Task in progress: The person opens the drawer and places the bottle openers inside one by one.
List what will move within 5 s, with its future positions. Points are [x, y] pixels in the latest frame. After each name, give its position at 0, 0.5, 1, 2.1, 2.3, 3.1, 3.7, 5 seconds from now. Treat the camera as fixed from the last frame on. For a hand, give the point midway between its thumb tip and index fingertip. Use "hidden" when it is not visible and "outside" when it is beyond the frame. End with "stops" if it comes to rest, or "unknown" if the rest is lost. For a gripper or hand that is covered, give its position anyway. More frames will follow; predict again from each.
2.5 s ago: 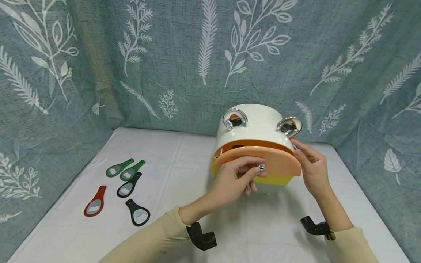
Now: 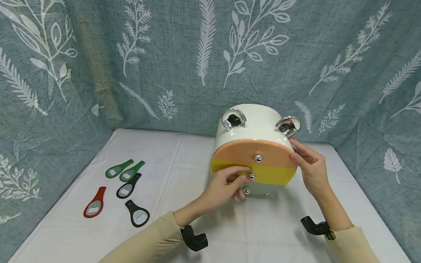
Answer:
yellow drawer with silver knob: [254, 174] [254, 174] [254, 174] [254, 174] [254, 175] [255, 175] [254, 179] [256, 191]
left hand: [240, 173] [243, 176] [243, 175] [244, 175] [244, 175] [245, 175] [245, 182] [248, 200]

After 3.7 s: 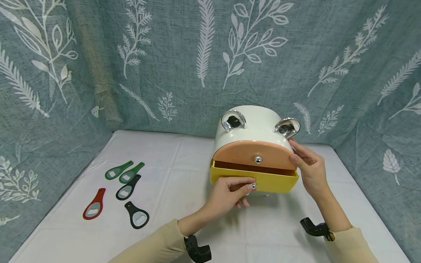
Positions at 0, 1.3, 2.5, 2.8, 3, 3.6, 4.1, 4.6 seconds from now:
yellow drawer with silver knob: [254, 180] [256, 191] stops
left hand: [245, 182] [247, 200] [154, 188] [137, 195] [133, 199] [131, 201] stops

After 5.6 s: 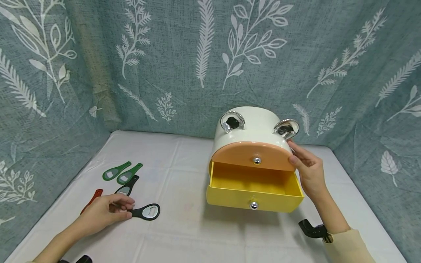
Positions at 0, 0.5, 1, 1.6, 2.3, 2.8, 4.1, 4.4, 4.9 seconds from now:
black bottle opener: [145, 213] [143, 211] [143, 212] [144, 210] [183, 171] [225, 171] [241, 187] stops
left hand: [129, 207] [129, 209] [128, 211] [128, 205] [162, 173] [205, 168] [125, 186] stops

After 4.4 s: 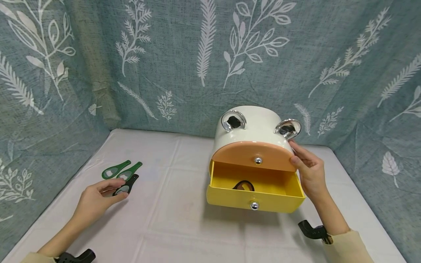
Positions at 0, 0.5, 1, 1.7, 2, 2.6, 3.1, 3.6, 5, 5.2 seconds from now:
black bottle opener: [126, 187] [126, 187] [125, 188] [126, 190] [127, 189] [128, 189] [130, 190] [130, 190] [217, 170] [225, 172]
left hand: [122, 186] [122, 187] [121, 189] [123, 192] [123, 192] [123, 192] [125, 191] [125, 190] [206, 172] [214, 173]

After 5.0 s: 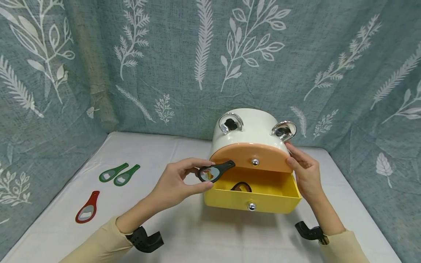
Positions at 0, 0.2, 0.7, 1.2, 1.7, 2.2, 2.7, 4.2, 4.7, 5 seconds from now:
black bottle opener: [214, 172] [222, 174] [228, 188] stops
green bottle opener: [126, 176] [126, 176] [126, 176] [126, 176] [126, 176] [126, 174] [138, 176] [141, 179] [148, 173] [164, 162]
left hand: [203, 174] [212, 175] [194, 173] [144, 177] [127, 178] [125, 174] [132, 176] [133, 178] [140, 171] [153, 162]

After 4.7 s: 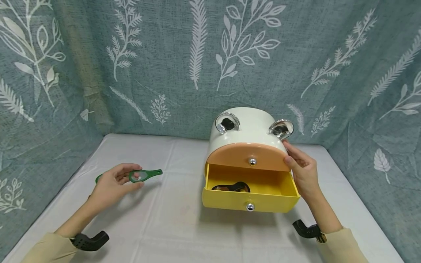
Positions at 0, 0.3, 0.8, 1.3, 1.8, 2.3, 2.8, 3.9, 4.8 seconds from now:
green bottle opener: [143, 175] [159, 164] [198, 168] [216, 174] [226, 173] [228, 173] [230, 173] [222, 175] [222, 175]
left hand: [137, 173] [149, 164] [186, 168] [204, 172] [214, 172] [217, 172] [220, 171] [238, 200] [244, 203]

